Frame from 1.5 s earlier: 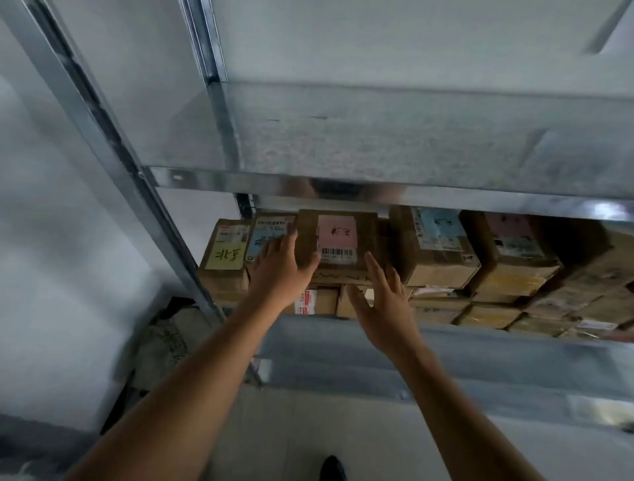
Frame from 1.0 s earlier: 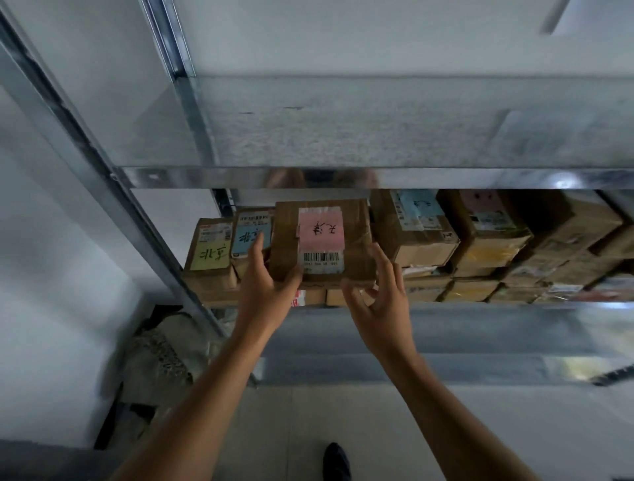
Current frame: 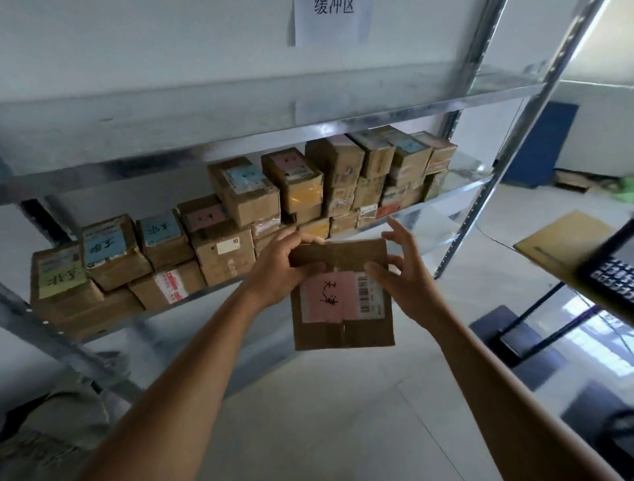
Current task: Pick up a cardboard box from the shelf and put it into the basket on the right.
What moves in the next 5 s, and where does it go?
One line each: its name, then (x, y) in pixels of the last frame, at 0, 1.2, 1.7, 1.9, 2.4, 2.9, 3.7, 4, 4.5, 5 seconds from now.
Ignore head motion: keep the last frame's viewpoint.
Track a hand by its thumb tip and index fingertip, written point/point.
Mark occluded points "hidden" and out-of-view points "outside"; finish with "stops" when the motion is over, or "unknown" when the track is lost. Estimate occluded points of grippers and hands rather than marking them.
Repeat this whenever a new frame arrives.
square cardboard box with pink note: (342, 295) outside outside outside outside outside outside outside outside outside
left hand: (325, 262)/(322, 241) (586, 314)/(548, 286) outside outside outside outside outside outside outside outside
right hand: (367, 262)/(382, 221) outside outside outside outside outside outside outside outside outside

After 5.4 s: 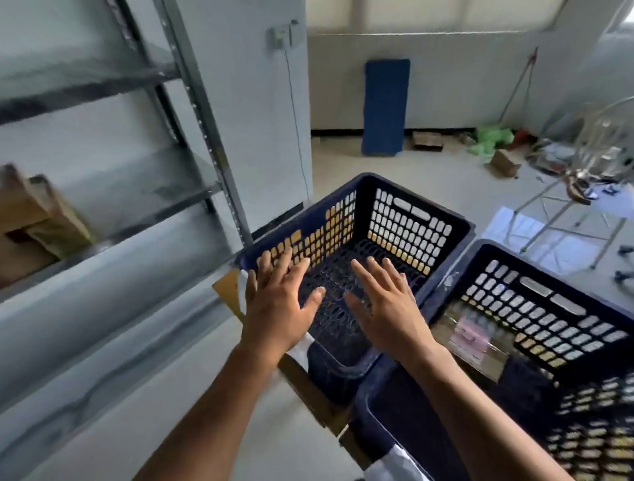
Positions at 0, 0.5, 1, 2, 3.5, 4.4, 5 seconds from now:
left hand: (320, 286)/(305, 255) outside outside outside outside outside outside
right hand: (347, 289)/(355, 253) (11, 398)/(29, 340) outside outside outside outside unknown

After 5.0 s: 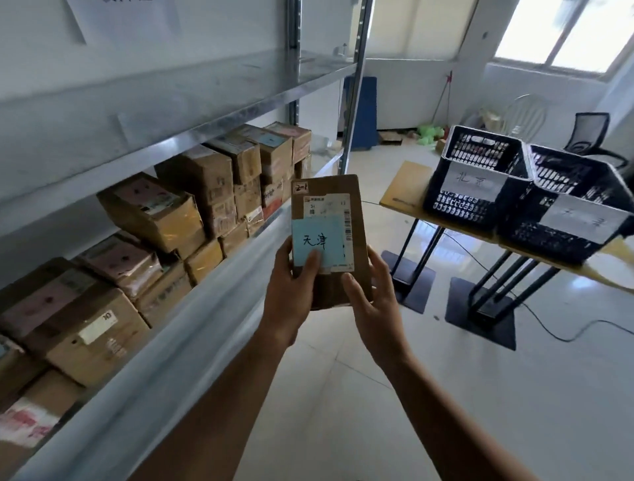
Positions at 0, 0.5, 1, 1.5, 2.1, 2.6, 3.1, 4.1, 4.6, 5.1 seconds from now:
cardboard box with blue note: (329, 241) (525, 246) outside outside (626, 169) (595, 176) (563, 193) (570, 184) (569, 193) (569, 193)
left hand: (322, 247)/(308, 233) (478, 249)/(456, 222) outside/(614, 219) (608, 197)/(595, 180) (592, 168)/(583, 156) (576, 160)/(568, 151) (554, 159)/(547, 151) (555, 160)/(547, 153) (559, 132)/(549, 121) (522, 126)/(507, 115)
right hand: (342, 275)/(360, 244) (546, 270)/(550, 254) outside outside outside (609, 179)/(618, 177) (573, 193)/(580, 193) (560, 181)/(564, 179) (571, 128)/(571, 120) (532, 124)/(529, 111)

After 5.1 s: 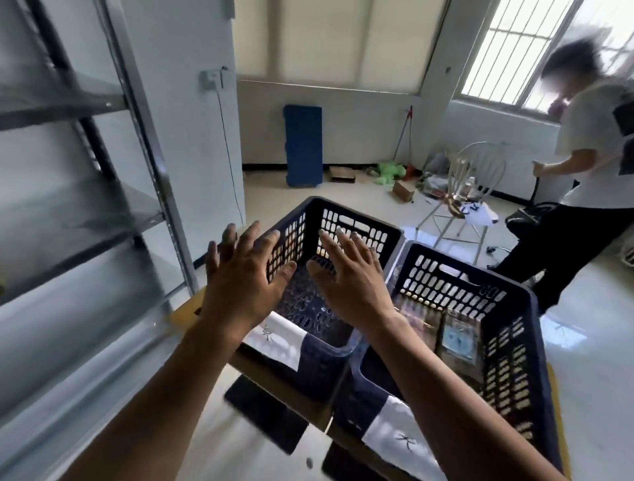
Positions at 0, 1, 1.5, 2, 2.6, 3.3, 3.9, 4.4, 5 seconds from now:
right hand: (311, 260)/(323, 224) outside unknown

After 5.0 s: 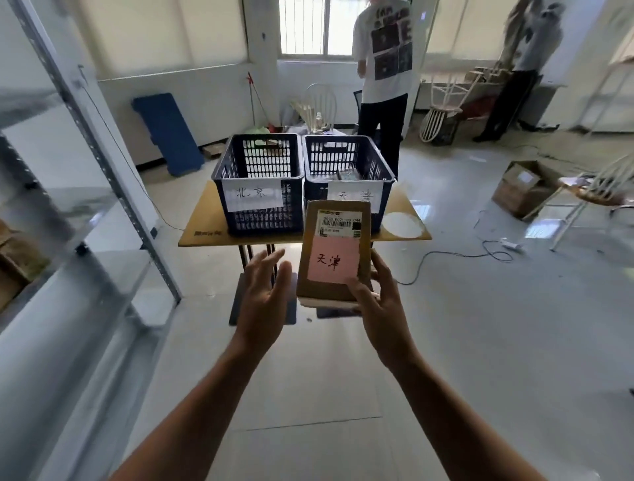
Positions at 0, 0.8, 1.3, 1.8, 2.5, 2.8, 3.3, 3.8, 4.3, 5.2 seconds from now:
yellow-taped cardboard box with pink note: (336, 253) (343, 177) (353, 144) (346, 153) (321, 178) (320, 187) (320, 193) (324, 163) hidden hidden
left hand: (288, 264)/(285, 247) (307, 191)/(299, 175) (321, 166)/(314, 155) (324, 158)/(314, 148) (320, 162)/(308, 151) (321, 164)/(308, 154) (323, 165)/(310, 155) (292, 151)/(275, 144) (196, 187)/(165, 185) outside
right hand: (352, 276)/(364, 247) (355, 186)/(358, 174) (363, 152)/(367, 141) (353, 150)/(358, 149) (325, 176)/(331, 175) (324, 186)/(330, 184) (325, 197)/(331, 190) (302, 149)/(296, 139) (209, 178)/(189, 171) outside

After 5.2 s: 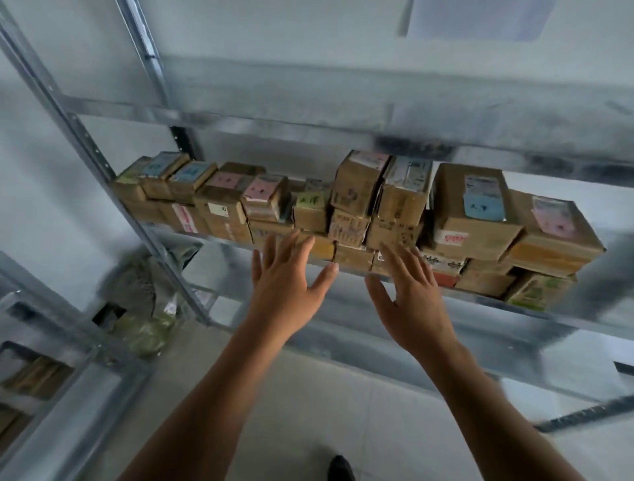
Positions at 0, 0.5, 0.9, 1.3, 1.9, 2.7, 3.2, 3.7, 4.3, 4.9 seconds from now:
long narrow cardboard box with pink note: (359, 181) (359, 181) (362, 180) (353, 175) (308, 202) (307, 384) (410, 445) outside hidden hidden
left hand: (334, 264)/(311, 231) (351, 186)/(333, 174) (359, 151)/(355, 158) (345, 161)/(347, 155) (282, 223)/(284, 193) (268, 320)/(323, 276) (331, 427)/(359, 353) outside unknown
right hand: (369, 274)/(384, 240) (369, 197)/(388, 171) (366, 183)/(390, 166) (368, 176)/(388, 159) (295, 215)/(322, 198) (315, 432)/(308, 381) outside outside unknown

